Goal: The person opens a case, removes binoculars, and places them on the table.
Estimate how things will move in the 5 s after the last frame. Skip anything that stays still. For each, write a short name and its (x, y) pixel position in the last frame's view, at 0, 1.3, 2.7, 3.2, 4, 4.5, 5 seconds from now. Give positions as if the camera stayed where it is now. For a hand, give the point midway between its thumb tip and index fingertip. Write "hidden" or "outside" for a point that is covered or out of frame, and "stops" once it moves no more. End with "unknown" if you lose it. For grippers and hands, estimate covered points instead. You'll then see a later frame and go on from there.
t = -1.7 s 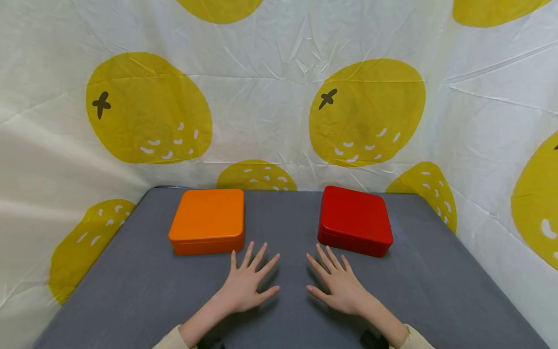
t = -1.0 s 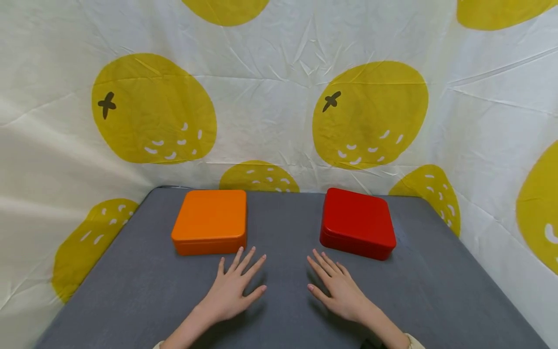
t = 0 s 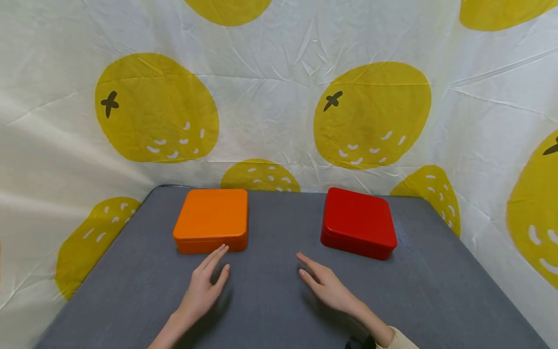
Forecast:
left hand: (234, 258) (174, 235) (173, 231) (180, 232) (182, 233) (180, 236) (177, 234)
right hand: (303, 264) (275, 248) (252, 231) (249, 231) (246, 233) stops

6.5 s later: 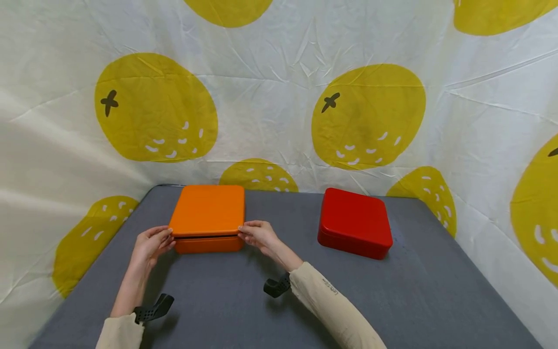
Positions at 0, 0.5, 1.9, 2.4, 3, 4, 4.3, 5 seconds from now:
orange tin lid: (208, 208) (211, 209) (241, 217) (254, 216) (268, 216) (284, 225) stops
left hand: (176, 229) (178, 230) (210, 237) (222, 234) (238, 234) (252, 236) (253, 240) (247, 243)
right hand: (245, 228) (249, 227) (283, 236) (294, 239) (309, 237) (325, 242) (326, 245) (325, 247)

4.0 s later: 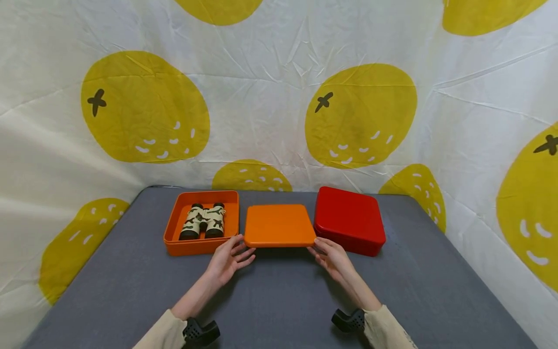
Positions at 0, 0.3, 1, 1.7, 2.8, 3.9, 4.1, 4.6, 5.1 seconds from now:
left hand: (247, 236) (248, 240) (242, 243) (242, 243) (243, 244) (233, 237) (230, 237) (214, 232) (190, 221)
right hand: (320, 240) (320, 244) (320, 246) (322, 244) (319, 244) (301, 246) (296, 245) (276, 243) (254, 241)

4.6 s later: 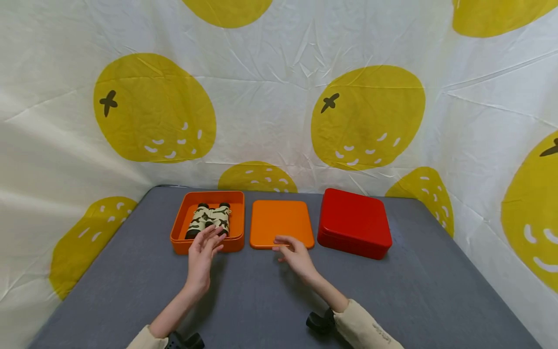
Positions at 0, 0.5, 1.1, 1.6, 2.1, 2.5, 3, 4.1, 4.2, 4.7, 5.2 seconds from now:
camouflage binoculars: (210, 218) (210, 218) (210, 218) (210, 218) (210, 218) (210, 218) (210, 217) (210, 217) (210, 216) (210, 215) (205, 208)
left hand: (220, 230) (196, 220) (188, 212) (194, 209) (212, 211) (216, 213) (215, 218) (218, 218) (218, 218) (217, 216) (213, 207)
right hand: (281, 243) (259, 240) (242, 241) (239, 245) (238, 247) unknown

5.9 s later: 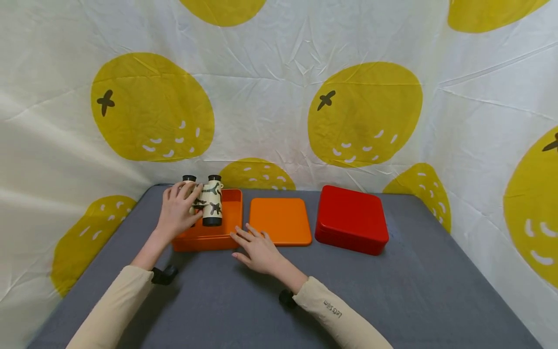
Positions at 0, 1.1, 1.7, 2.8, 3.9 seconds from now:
camouflage binoculars: (199, 200) (189, 226) (181, 253) (187, 274) (188, 273)
left hand: (207, 199) (198, 228) (190, 249) (194, 271) (197, 271)

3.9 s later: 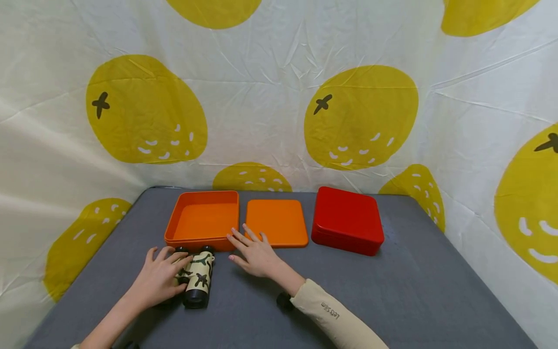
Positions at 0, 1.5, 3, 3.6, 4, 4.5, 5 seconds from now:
left hand: (194, 273) (219, 270) (299, 242) (308, 223) (310, 217) (317, 219) (319, 219)
right hand: (232, 247) (270, 254) (372, 240) (390, 231) (390, 233) stops

